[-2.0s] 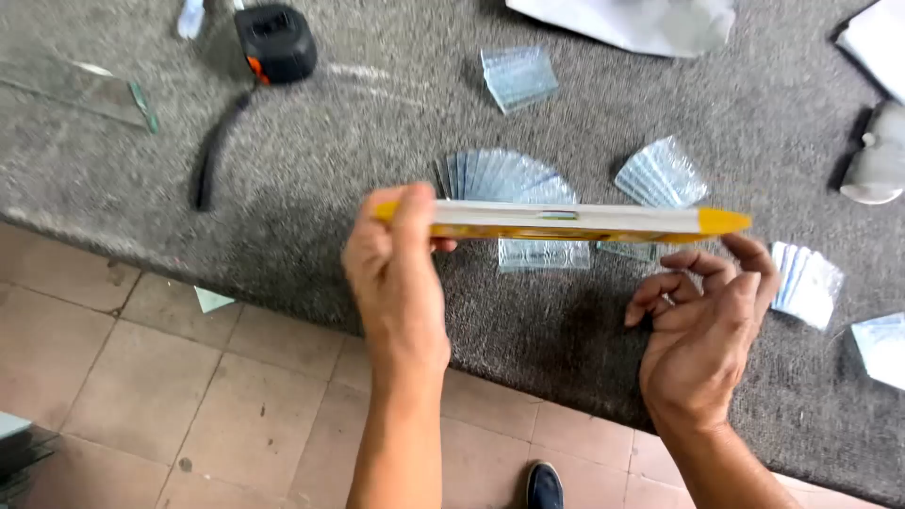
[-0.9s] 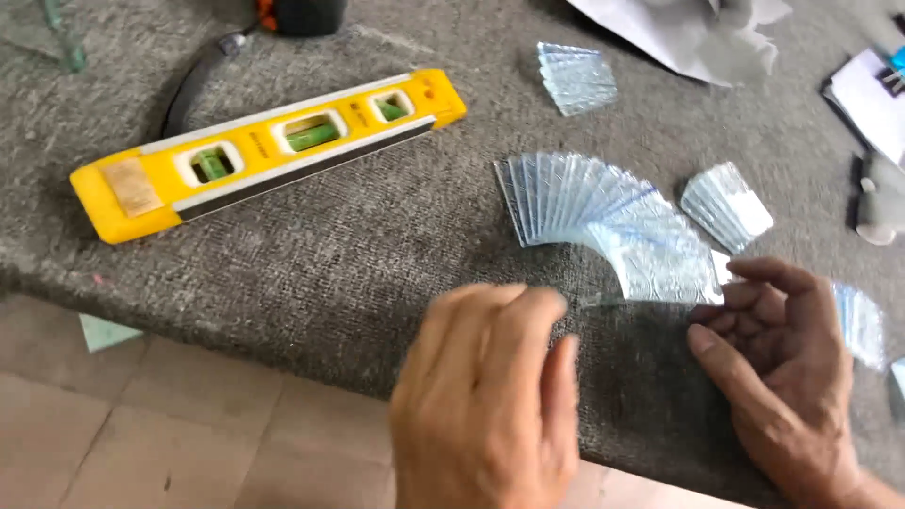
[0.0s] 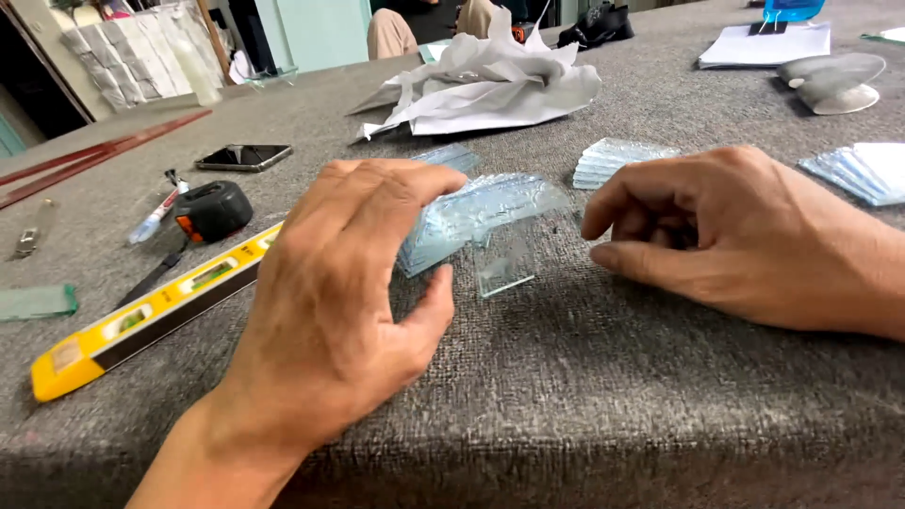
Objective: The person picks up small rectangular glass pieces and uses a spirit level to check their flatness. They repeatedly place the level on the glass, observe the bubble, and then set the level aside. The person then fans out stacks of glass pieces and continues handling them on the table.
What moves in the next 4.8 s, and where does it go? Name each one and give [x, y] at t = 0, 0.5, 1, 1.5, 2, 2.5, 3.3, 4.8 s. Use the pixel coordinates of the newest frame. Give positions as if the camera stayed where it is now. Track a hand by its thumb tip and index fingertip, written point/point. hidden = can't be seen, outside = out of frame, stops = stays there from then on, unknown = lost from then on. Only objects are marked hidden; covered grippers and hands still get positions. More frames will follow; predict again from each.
yellow spirit level: [198, 286] [198, 286] [198, 286] [198, 286] [198, 286] [198, 286] [198, 286] [469, 144]
large fan of glass pieces: [484, 209] [506, 198] [491, 196] [487, 201] [494, 199] [496, 200] [492, 203] [470, 224]
left hand: [448, 272]/[461, 177] [459, 259]/[475, 186] [458, 251]/[476, 186] [468, 248]/[487, 191] [475, 251]/[484, 190] [474, 253]/[485, 189] [478, 258]/[488, 185] [371, 160]/[406, 84]
right hand: [594, 256]/[589, 255] [554, 258]/[540, 245] [529, 262]/[519, 265] [524, 257]/[528, 267] [541, 257]/[539, 266] [537, 259]/[542, 280] [535, 257]/[532, 268] [667, 5]/[611, 44]

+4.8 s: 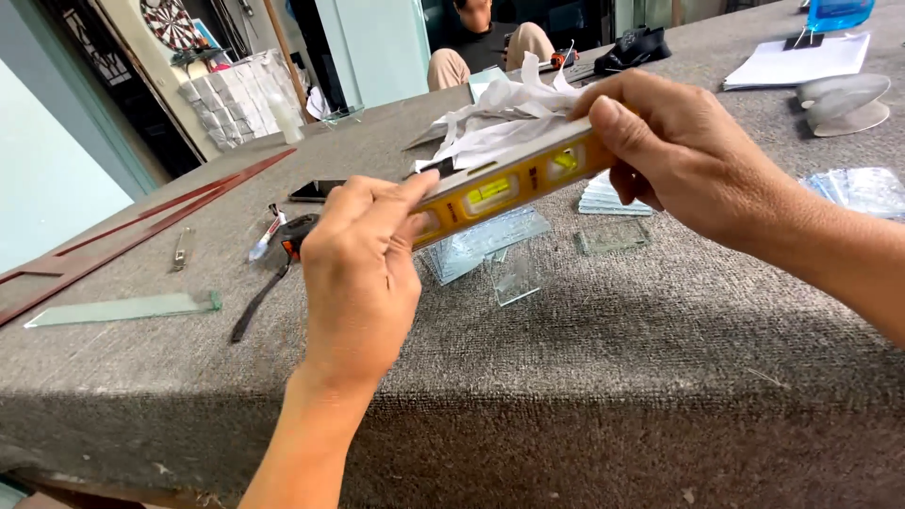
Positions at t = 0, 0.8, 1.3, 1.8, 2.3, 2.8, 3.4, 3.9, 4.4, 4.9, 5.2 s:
yellow spirit level: [488, 189] [501, 208] [501, 207] [501, 208] [501, 204] [522, 162] [518, 175] [505, 199] [509, 195] [505, 205] [506, 209]
left hand: [414, 212]/[432, 171] [434, 214]/[445, 199] [437, 215]/[446, 202] [438, 217]/[443, 197] [436, 211]/[441, 192] [428, 252]/[425, 257] [417, 267]/[477, 220] [417, 266]/[436, 264] [439, 252]/[464, 224] [429, 267]/[453, 205] [423, 267]/[446, 205]
right hand: [597, 109]/[574, 126] [597, 142]/[597, 180] [599, 141]/[598, 179] [599, 141]/[600, 180] [602, 136]/[596, 162] [632, 104]/[625, 121] [631, 113]/[629, 126] [610, 130]/[591, 145] [614, 124]/[600, 146] [609, 128]/[595, 153] [614, 132]/[604, 157]

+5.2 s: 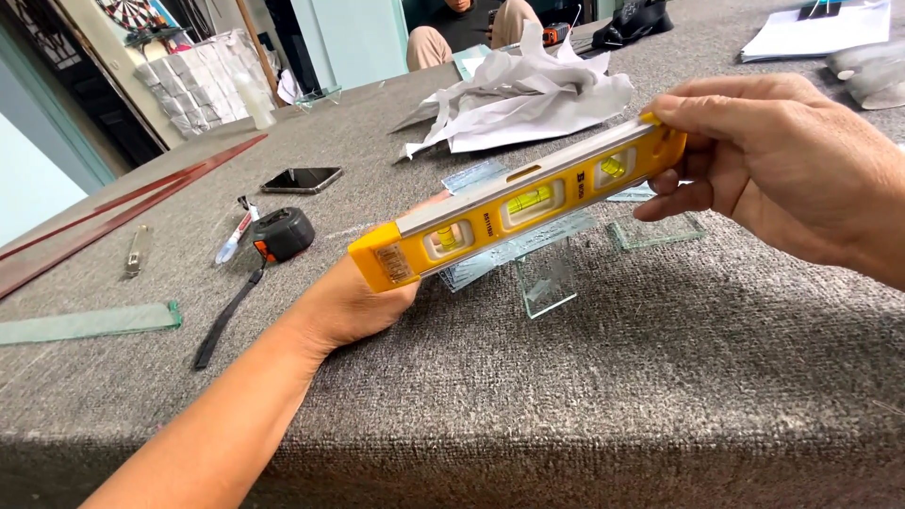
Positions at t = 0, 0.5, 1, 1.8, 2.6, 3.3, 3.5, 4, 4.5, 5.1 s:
yellow spirit level: [525, 201] [526, 208] [523, 207] [522, 203] [574, 156] [572, 148] [554, 173] [541, 192] stops
left hand: [422, 271]/[445, 197] [412, 271]/[442, 192] [418, 267]/[446, 193] [422, 260]/[440, 186] [411, 280]/[481, 230] [404, 288]/[492, 225] [419, 281]/[467, 246] [434, 280]/[472, 234] [434, 279]/[465, 236] [432, 283]/[472, 238]
right hand: [657, 103]/[642, 134] [648, 107]/[617, 147] [635, 121]/[612, 159] [639, 130]/[627, 144] [686, 84]/[676, 103] [692, 73]/[688, 88] [672, 90]/[666, 111] [664, 100]/[638, 128] [675, 81]/[648, 113] [670, 126]/[646, 118]

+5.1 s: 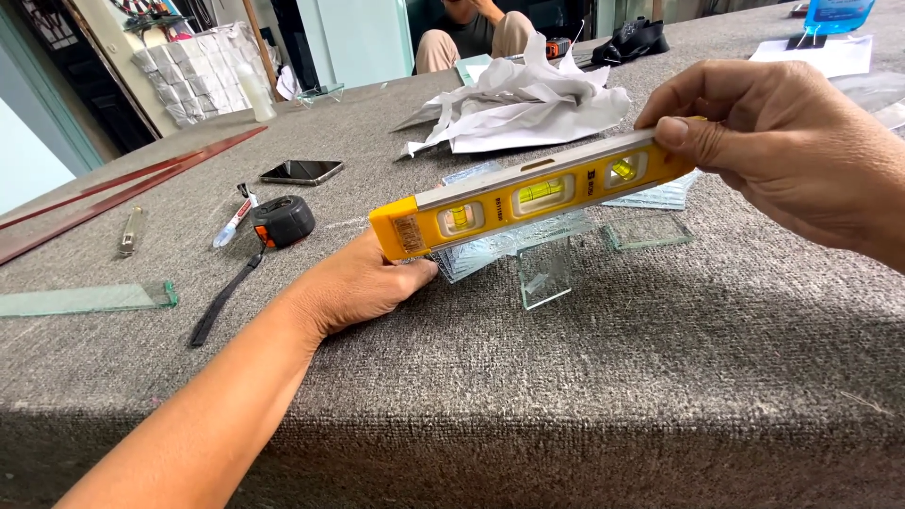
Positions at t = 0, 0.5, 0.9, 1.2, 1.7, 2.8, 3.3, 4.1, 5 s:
yellow spirit level: [537, 191] [591, 119] [735, 132] [722, 155] [730, 174] [730, 174] [730, 174] [730, 174] [724, 149]
left hand: [430, 271]/[472, 231] [448, 289]/[498, 213] [482, 281]/[501, 215] [493, 272]/[494, 185] [507, 269]/[519, 215] [508, 267]/[515, 212] [512, 266]/[519, 212] [513, 277]/[519, 208] [436, 233]/[473, 213]
right hand: [665, 132]/[644, 123] [715, 88]/[701, 97] [836, 88]/[860, 103] [777, 158]/[816, 149] [544, 298]/[620, 291] [555, 266]/[563, 272] [557, 267]/[558, 270] [560, 263]/[552, 270] [751, 168]/[775, 149]

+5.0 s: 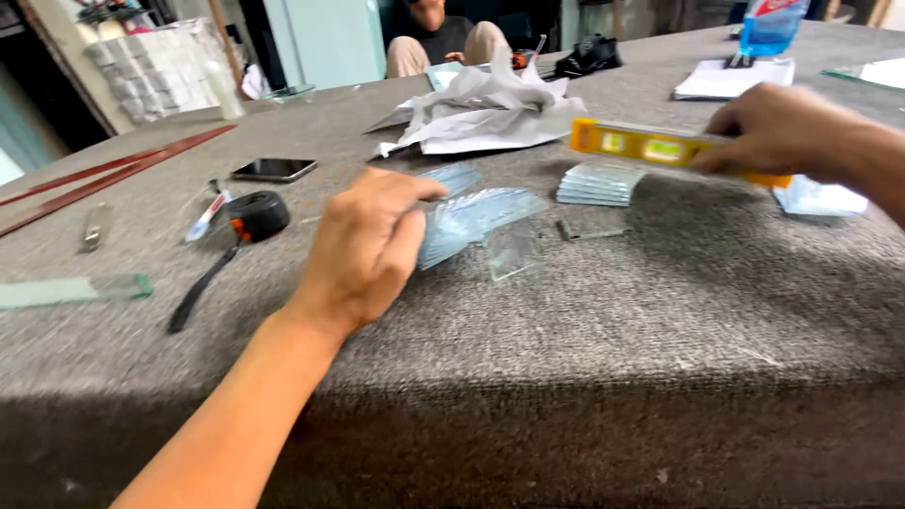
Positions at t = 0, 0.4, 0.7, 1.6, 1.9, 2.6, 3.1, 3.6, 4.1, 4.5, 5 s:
yellow spirit level: [670, 151] [615, 51] [524, 145] [496, 179] [495, 178] [503, 175] [506, 175] [512, 178] stops
left hand: [416, 213]/[449, 198] [404, 241]/[459, 208] [385, 220]/[426, 205] [347, 161]/[407, 163] [362, 170]/[415, 171] [422, 211]/[409, 172] [424, 195]/[410, 195] [429, 203]/[416, 202] [425, 216]/[416, 192] [432, 212]/[411, 222] [437, 214]/[418, 215]
right hand: [692, 167]/[712, 151] [690, 45]/[681, 12] [592, 128]/[566, 108] [549, 147]/[528, 147] [547, 143]/[527, 149] [603, 104]/[593, 92] [609, 117]/[598, 117] [621, 96]/[608, 124] [621, 109]/[611, 124] [618, 142]/[605, 135] [627, 125]/[621, 131]

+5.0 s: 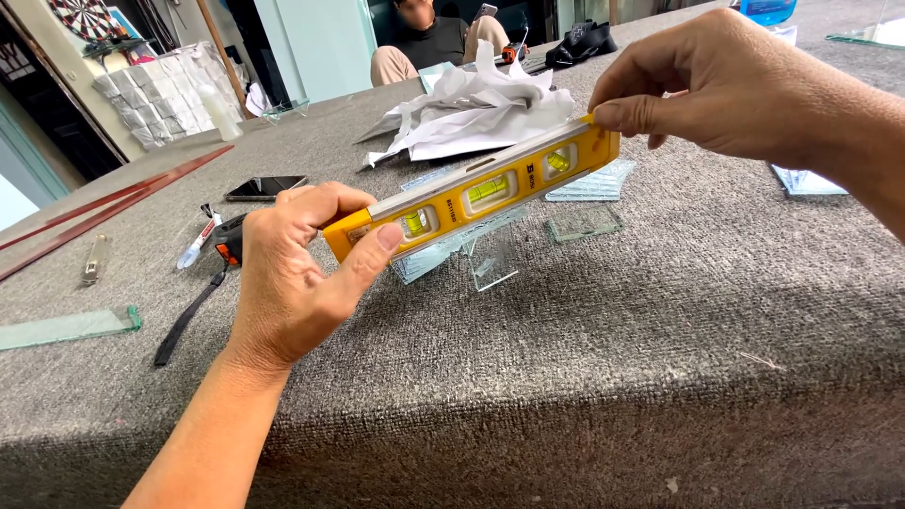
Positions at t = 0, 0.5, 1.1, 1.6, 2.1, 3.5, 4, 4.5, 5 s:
yellow spirit level: [482, 188] [480, 188] [480, 189] [481, 189] [480, 190] [281, 315] [274, 297] stops
large fan of glass pieces: [452, 242] [452, 242] [452, 242] [452, 242] [452, 242] [452, 242] [452, 242] [452, 242] [460, 272]
left hand: [397, 233]/[380, 234] [394, 237]/[381, 213] [403, 235]/[388, 216] [420, 228]/[399, 223] [410, 231]/[399, 228] [229, 367]/[196, 340] [171, 206]/[95, 207] [418, 297]/[390, 324] [463, 283]/[451, 334]
right hand: [598, 120]/[593, 126] [597, 108]/[588, 115] [590, 126]/[582, 125] [588, 139]/[578, 134] [586, 137]/[578, 133] [655, 336]/[669, 322] [569, 226]/[570, 222] [554, 212]/[564, 230] [546, 332]/[563, 293]

